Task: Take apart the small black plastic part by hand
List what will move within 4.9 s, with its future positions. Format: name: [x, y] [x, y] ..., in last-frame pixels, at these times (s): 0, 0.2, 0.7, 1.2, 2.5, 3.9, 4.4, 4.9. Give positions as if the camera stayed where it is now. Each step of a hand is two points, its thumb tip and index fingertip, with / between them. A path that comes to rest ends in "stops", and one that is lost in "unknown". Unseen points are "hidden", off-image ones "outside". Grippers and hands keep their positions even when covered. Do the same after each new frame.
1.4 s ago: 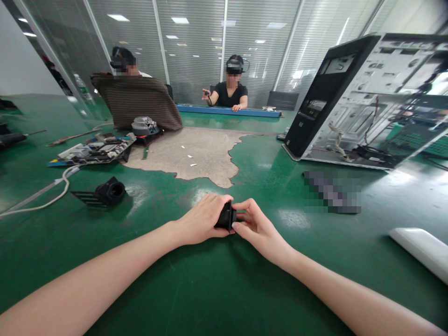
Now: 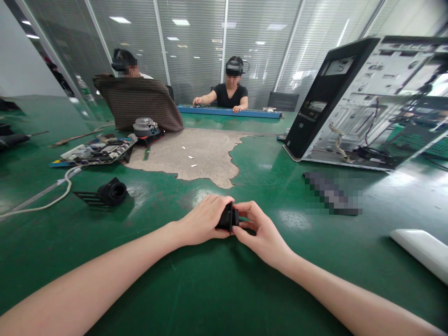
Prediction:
right hand: [243, 229]/[243, 213] [247, 219]/[252, 206] [241, 221]/[245, 213] [244, 223]/[243, 219] [243, 224]/[242, 215] [242, 222]/[242, 209] [242, 223]/[243, 212] [243, 222]/[242, 216]

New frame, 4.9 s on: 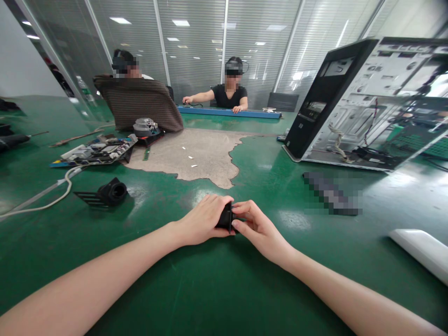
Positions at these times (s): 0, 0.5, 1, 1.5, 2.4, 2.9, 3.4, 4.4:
right hand: [243, 222]/[242, 216] [244, 225]/[244, 216] [242, 226]/[242, 214] [242, 225]/[240, 211] [243, 223]/[242, 214] [244, 223]/[242, 215] [242, 226]/[242, 214] [243, 223]/[240, 206]

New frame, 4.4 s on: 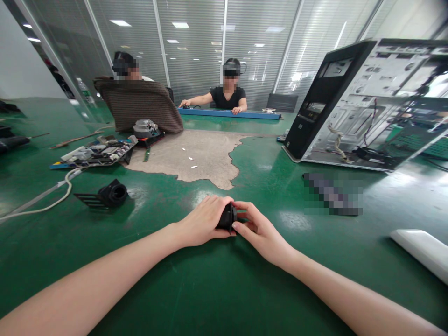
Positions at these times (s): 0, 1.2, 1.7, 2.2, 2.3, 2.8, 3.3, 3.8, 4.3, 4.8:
right hand: [244, 224]/[241, 207] [244, 225]/[241, 206] [243, 225]/[242, 212] [243, 225]/[243, 216] [243, 225]/[242, 212] [244, 225]/[243, 216] [242, 230]/[242, 214] [242, 230]/[241, 213] [243, 226]/[239, 207] [245, 224]/[246, 211]

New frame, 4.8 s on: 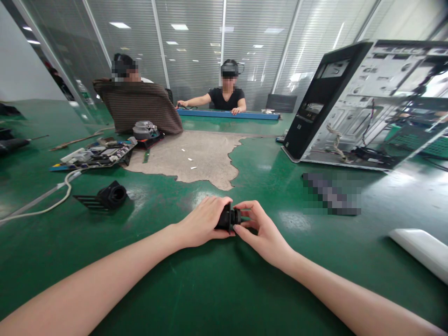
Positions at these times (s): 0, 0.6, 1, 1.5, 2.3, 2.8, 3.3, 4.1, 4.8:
left hand: [241, 234]/[242, 205] [242, 235]/[242, 204] [242, 235]/[242, 202] [240, 238]/[242, 195] [244, 234]/[234, 209] [242, 236]/[236, 209] [244, 241]/[240, 204] stops
right hand: [244, 225]/[245, 211] [240, 222]/[241, 213] [241, 224]/[241, 215] [241, 225]/[242, 215] [241, 225]/[242, 211] [244, 223]/[242, 214] [242, 229]/[239, 216] [241, 229]/[238, 218] [242, 232]/[240, 220]

